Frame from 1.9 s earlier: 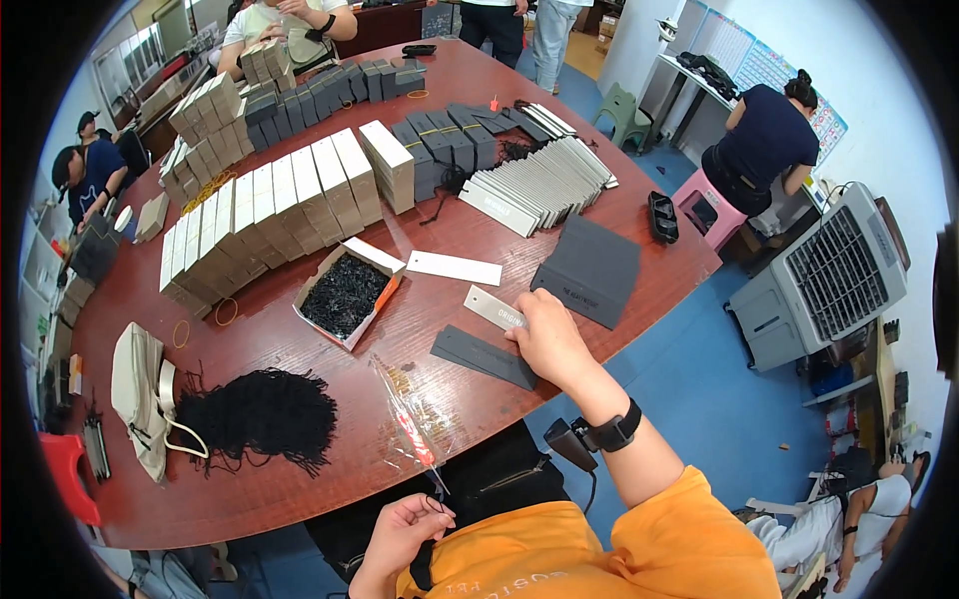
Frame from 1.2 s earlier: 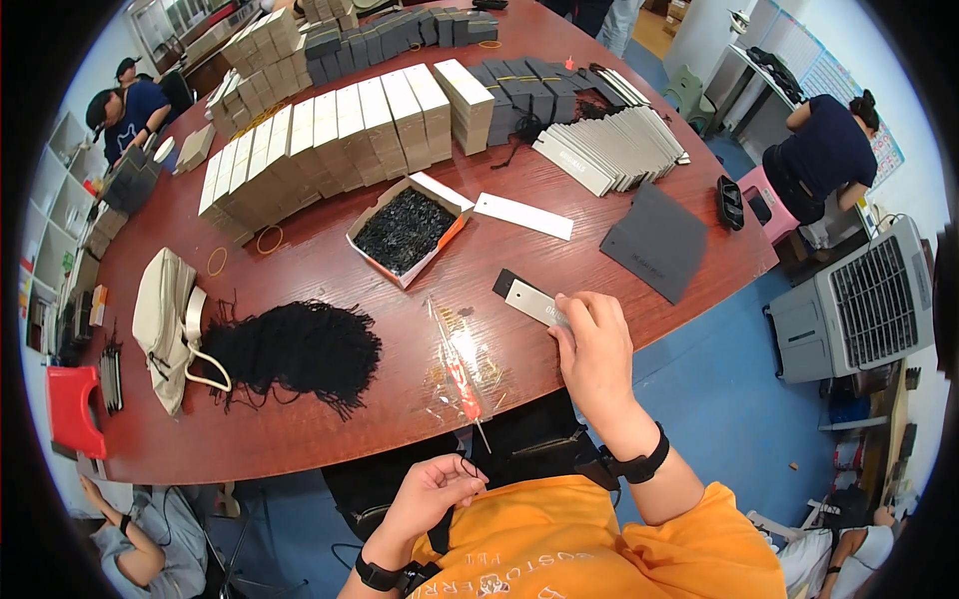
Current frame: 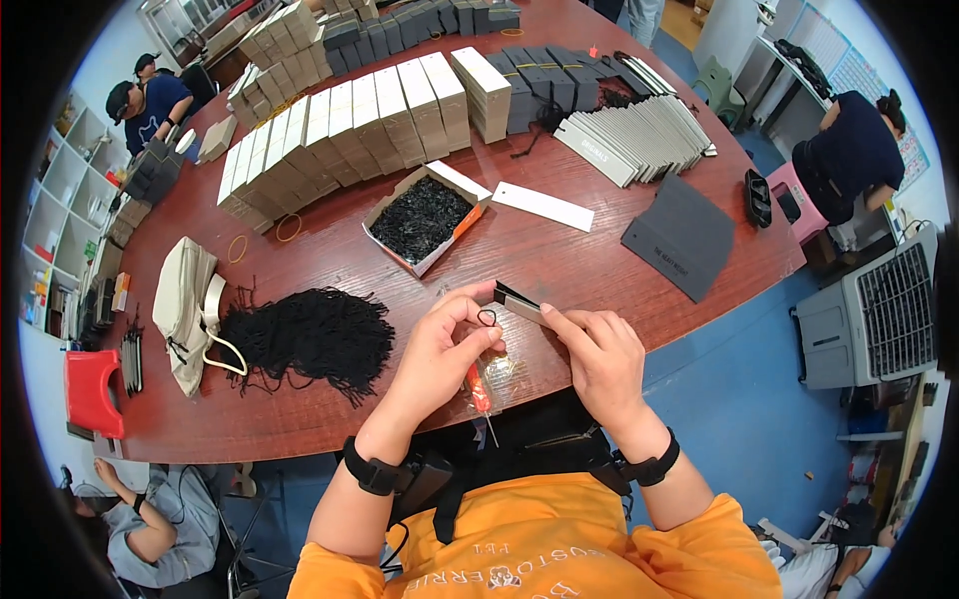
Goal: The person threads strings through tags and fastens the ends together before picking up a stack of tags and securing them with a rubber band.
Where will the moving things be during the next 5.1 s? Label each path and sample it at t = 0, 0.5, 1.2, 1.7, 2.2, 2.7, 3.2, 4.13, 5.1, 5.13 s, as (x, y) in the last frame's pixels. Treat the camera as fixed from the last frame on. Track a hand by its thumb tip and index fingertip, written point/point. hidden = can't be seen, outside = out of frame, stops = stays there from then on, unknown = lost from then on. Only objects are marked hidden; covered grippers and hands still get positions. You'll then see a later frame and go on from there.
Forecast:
beige paper tag: (532, 313) (544, 320) (556, 294) (503, 444) (494, 423) (496, 464) (487, 462) hidden (541, 137) (539, 127)
dark gray paper tag: (521, 301) (545, 312) hidden hidden hidden hidden (504, 448) hidden hidden hidden
dark gray paper tag: (524, 298) (549, 311) (585, 267) stops
black string: (487, 317) (515, 358) (461, 455) (475, 469) (498, 439) (494, 446) (493, 450) (479, 445) hidden hidden
left hand: (493, 333)/(487, 333) (514, 367)/(508, 368) (474, 465)/(468, 466) (483, 479)/(479, 479) (503, 447)/(498, 454) (493, 456)/(489, 461) (480, 472)/(480, 474) (495, 463)/(489, 380) (482, 109)/(504, 116) (483, 111)/(502, 123)
right hand: (575, 342)/(554, 309) (579, 336)/(560, 303) (591, 304)/(583, 291) (514, 445)/(506, 443) (503, 420)/(488, 410) (514, 454)/(490, 436) (511, 449)/(515, 446) (519, 461)/(484, 452) (575, 157)/(581, 151) (579, 152)/(585, 146)

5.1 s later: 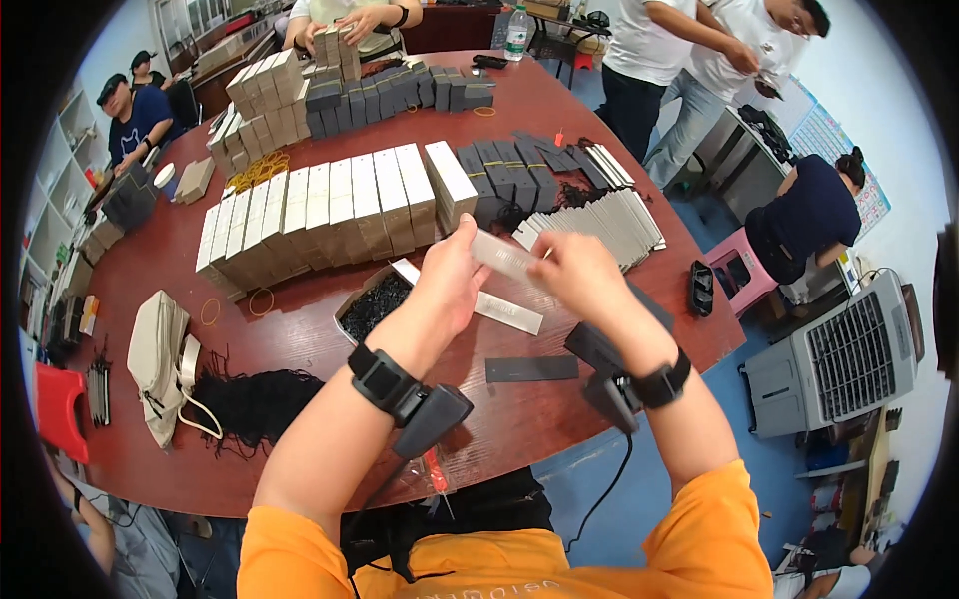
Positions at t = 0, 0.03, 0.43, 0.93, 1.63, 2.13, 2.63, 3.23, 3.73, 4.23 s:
beige paper tag: (505, 256) (505, 244) (553, 257) (533, 266) stops
black string: hidden hidden hidden hidden (287, 441) (313, 450) (338, 496) (381, 444) (382, 460) (376, 457)
left hand: (454, 220)/(474, 223) (455, 221)/(471, 229) (290, 306)/(317, 289) (282, 439)/(281, 419) (280, 444)/(274, 437) (278, 448)/(286, 438) (262, 439)/(272, 422) (270, 443)/(279, 434) (369, 457)/(389, 453) (366, 459)/(382, 457)
right hand: (534, 268)/(540, 260) (538, 260)/(544, 253) (565, 251)/(577, 238) (350, 418)/(353, 406) (293, 442)/(294, 433) (314, 438)/(313, 431) (409, 542)/(392, 541) (532, 397)/(522, 411) (399, 475)/(400, 481) (394, 471)/(393, 463)

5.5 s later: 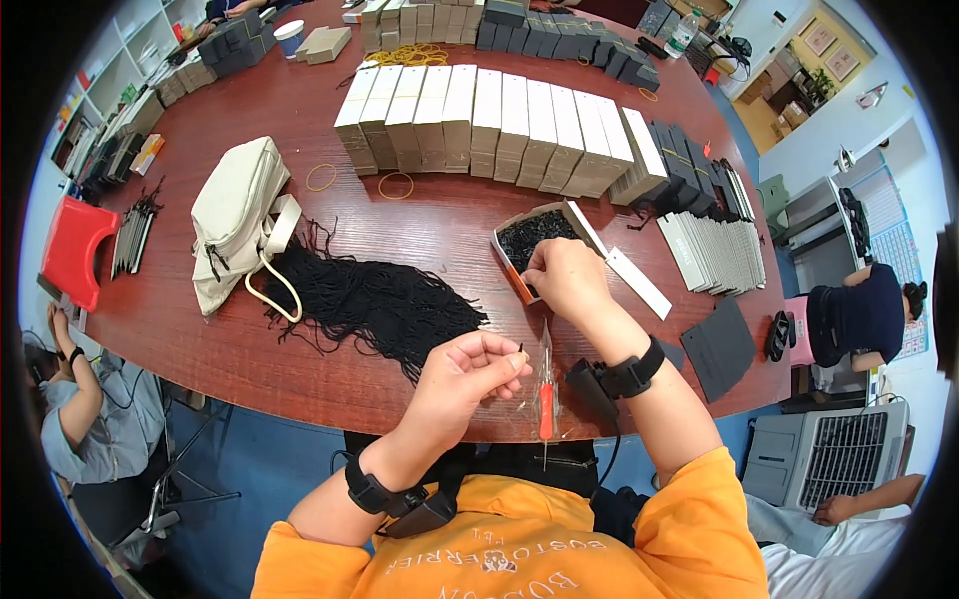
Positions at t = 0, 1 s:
right hand: (531, 271)/(538, 268) (578, 325)/(563, 319)

